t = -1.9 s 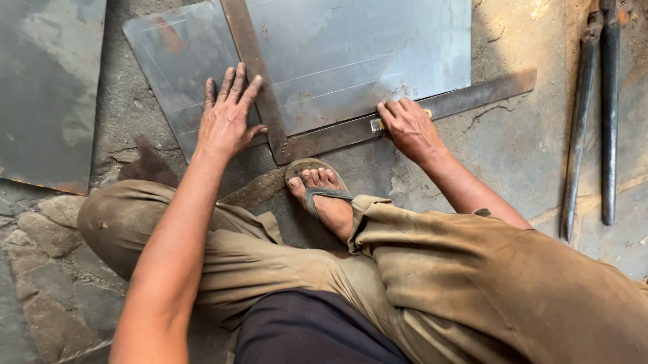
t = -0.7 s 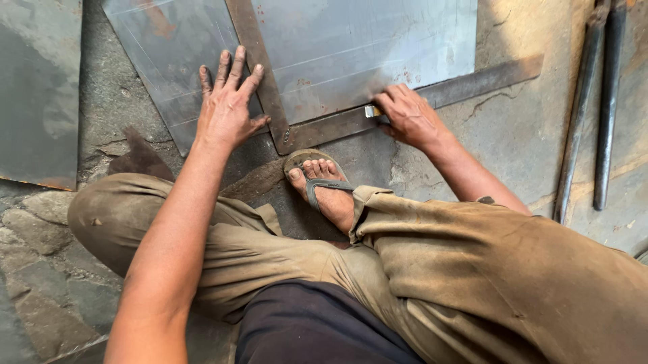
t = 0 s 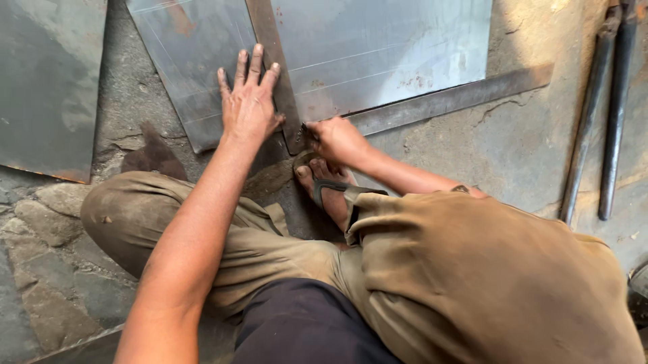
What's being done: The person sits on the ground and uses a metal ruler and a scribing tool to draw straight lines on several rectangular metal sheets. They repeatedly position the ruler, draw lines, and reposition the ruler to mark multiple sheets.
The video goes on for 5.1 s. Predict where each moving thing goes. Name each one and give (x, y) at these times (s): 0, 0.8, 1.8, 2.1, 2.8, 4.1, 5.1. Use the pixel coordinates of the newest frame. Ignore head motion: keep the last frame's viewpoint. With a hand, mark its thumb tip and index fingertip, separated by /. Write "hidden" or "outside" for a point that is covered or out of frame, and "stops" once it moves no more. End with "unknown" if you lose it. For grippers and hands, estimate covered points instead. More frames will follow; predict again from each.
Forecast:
L-shaped steel square ruler: (377, 119) (389, 117) (319, 71) (318, 70) (319, 66) (316, 61) (314, 61)
small yellow-handled scribing tool: (307, 132) (430, 105) (381, 74) (381, 72) (380, 70) (377, 69) (374, 68)
left hand: (280, 117)/(275, 64) (327, 148)/(320, 121) (264, 104)/(261, 76) (259, 97)/(261, 75) (267, 97)/(260, 72) (262, 94)/(258, 70) (260, 89)/(257, 69)
right hand: (313, 131)/(301, 104) (423, 118)/(429, 88) (378, 87)/(375, 56) (378, 85)/(377, 55) (379, 82)/(376, 52) (378, 79)/(371, 49) (378, 80)/(370, 47)

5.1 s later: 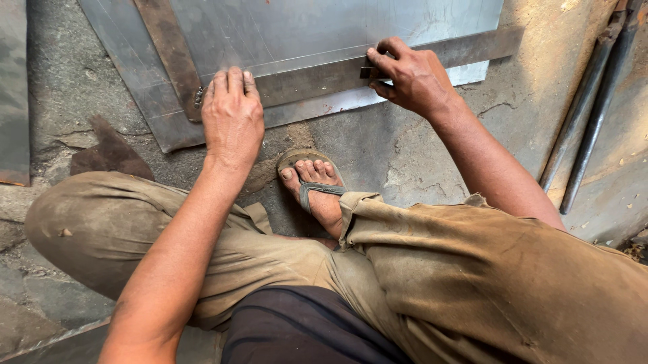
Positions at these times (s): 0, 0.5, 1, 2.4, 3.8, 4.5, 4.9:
L-shaped steel square ruler: (314, 81) (314, 79) (324, 80) (323, 78) outside outside outside
small yellow-handled scribing tool: (373, 73) (374, 71) (420, 54) (387, 45) (395, 102) hidden hidden
long metal sheet with a rust spot: (299, 36) (299, 36) (299, 36) (299, 36) (299, 36) (332, 39) (331, 43)
left hand: (246, 93)/(243, 69) (248, 87)/(243, 72) (250, 92)/(244, 73) (247, 84)/(237, 72) outside (200, 86)/(104, 79) (133, 110)/(126, 85)
right hand: (375, 85)/(369, 50) (377, 85)/(371, 52) (421, 61)/(420, 49) (401, 50)/(381, 38) (385, 109)/(392, 95) (406, 139)/(412, 126) (424, 121)/(429, 107)

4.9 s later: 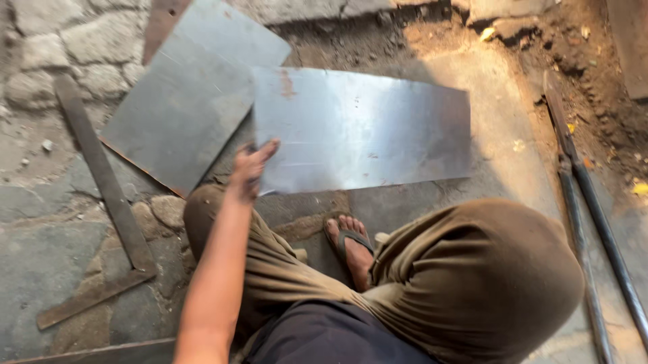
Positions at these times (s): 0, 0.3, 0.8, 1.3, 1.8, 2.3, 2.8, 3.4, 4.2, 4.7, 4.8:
small yellow-handled scribing tool: hidden hidden (476, 221) (407, 132) (338, 44) outside outside outside (449, 159) (434, 158) (428, 162)
long metal sheet with a rust spot: (362, 131) (193, 92) (174, 115) (156, 136) (140, 155) stops
small dark rectangular metal sheet: hidden hidden hidden hidden hidden outside outside outside (391, 134) (383, 134) (376, 141)
left hand: (271, 140)/(269, 138) (108, 178)/(110, 166) (118, 210)/(112, 221) (240, 53)/(219, 43) (258, 55)/(234, 41) (269, 63)/(242, 50) (269, 66)/(242, 52) (258, 57)/(237, 46) (303, 114)/(291, 114) (337, 163)/(321, 156) (330, 169)/(314, 161)
right hand: (435, 210)/(439, 202) (434, 203)/(438, 196) (467, 224)/(470, 217) (348, 204)/(349, 210) (337, 50)/(326, 42) outside outside outside (434, 158)/(439, 157) (417, 163)/(424, 160) (413, 168)/(421, 166)

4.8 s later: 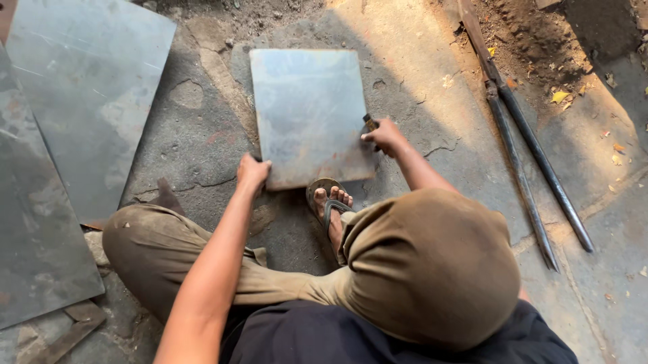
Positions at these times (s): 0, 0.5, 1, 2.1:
small yellow-handled scribing tool: (371, 125) (375, 146) (379, 133) (423, 141)
small dark rectangular metal sheet: (311, 117) (297, 155) (309, 152) (309, 152)
left hand: (272, 158)/(253, 154) (259, 207)/(246, 200) (96, 198)/(73, 198) (42, 278)/(58, 289)
right hand: (357, 136)/(364, 131) (366, 158)/(364, 147) (372, 140)/(375, 134) (409, 150)/(418, 140)

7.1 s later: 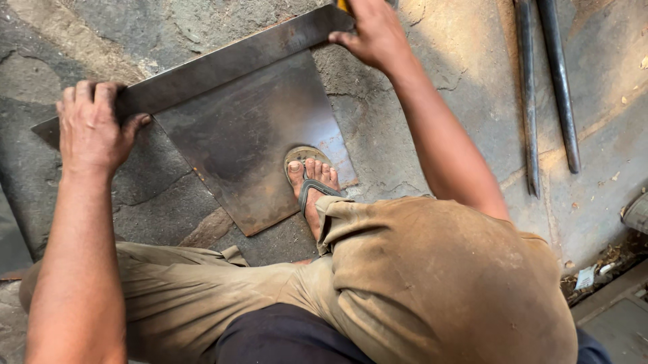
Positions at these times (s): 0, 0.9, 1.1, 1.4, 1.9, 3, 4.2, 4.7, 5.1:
small yellow-handled scribing tool: (344, 6) (311, 62) (308, 61) (305, 62) (308, 59) (297, 75) (291, 67) (288, 127) (233, 98)
left hand: (147, 122)/(116, 96) (145, 119)/(112, 97) (147, 120)/(112, 99) (144, 120)/(112, 101) (145, 118)/(114, 95) (147, 117)/(117, 90) (149, 117)/(118, 93) (151, 114)/(121, 89) (157, 110)/(127, 84)
right hand: (330, 39)/(338, 1) (312, 71)/(313, 55) (309, 69)/(311, 56) (312, 67)/(314, 63) (311, 68)/(310, 56) (299, 82)/(299, 70) (295, 76)/(293, 64) (294, 134)/(285, 124) (239, 109)/(232, 95)

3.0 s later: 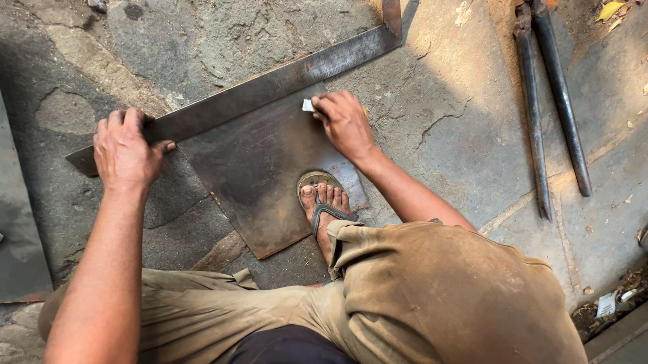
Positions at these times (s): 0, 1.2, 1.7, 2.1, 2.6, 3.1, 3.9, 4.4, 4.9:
small yellow-handled scribing tool: (313, 105) (307, 98) (302, 153) (252, 127) (258, 135) (251, 119) (250, 133) (232, 129) (231, 129)
left hand: (170, 145)/(145, 120) (172, 145)/(145, 123) (174, 142)/(149, 119) (180, 138)/(155, 115) (185, 137)/(157, 115) stops
right hand: (315, 112)/(315, 100) (311, 106)/(309, 95) (308, 159)/(300, 150) (258, 137)/(252, 124) (275, 140)/(268, 132) (261, 125)/(251, 117) (256, 139)/(252, 129) (238, 136)/(233, 126) (239, 137)/(232, 126)

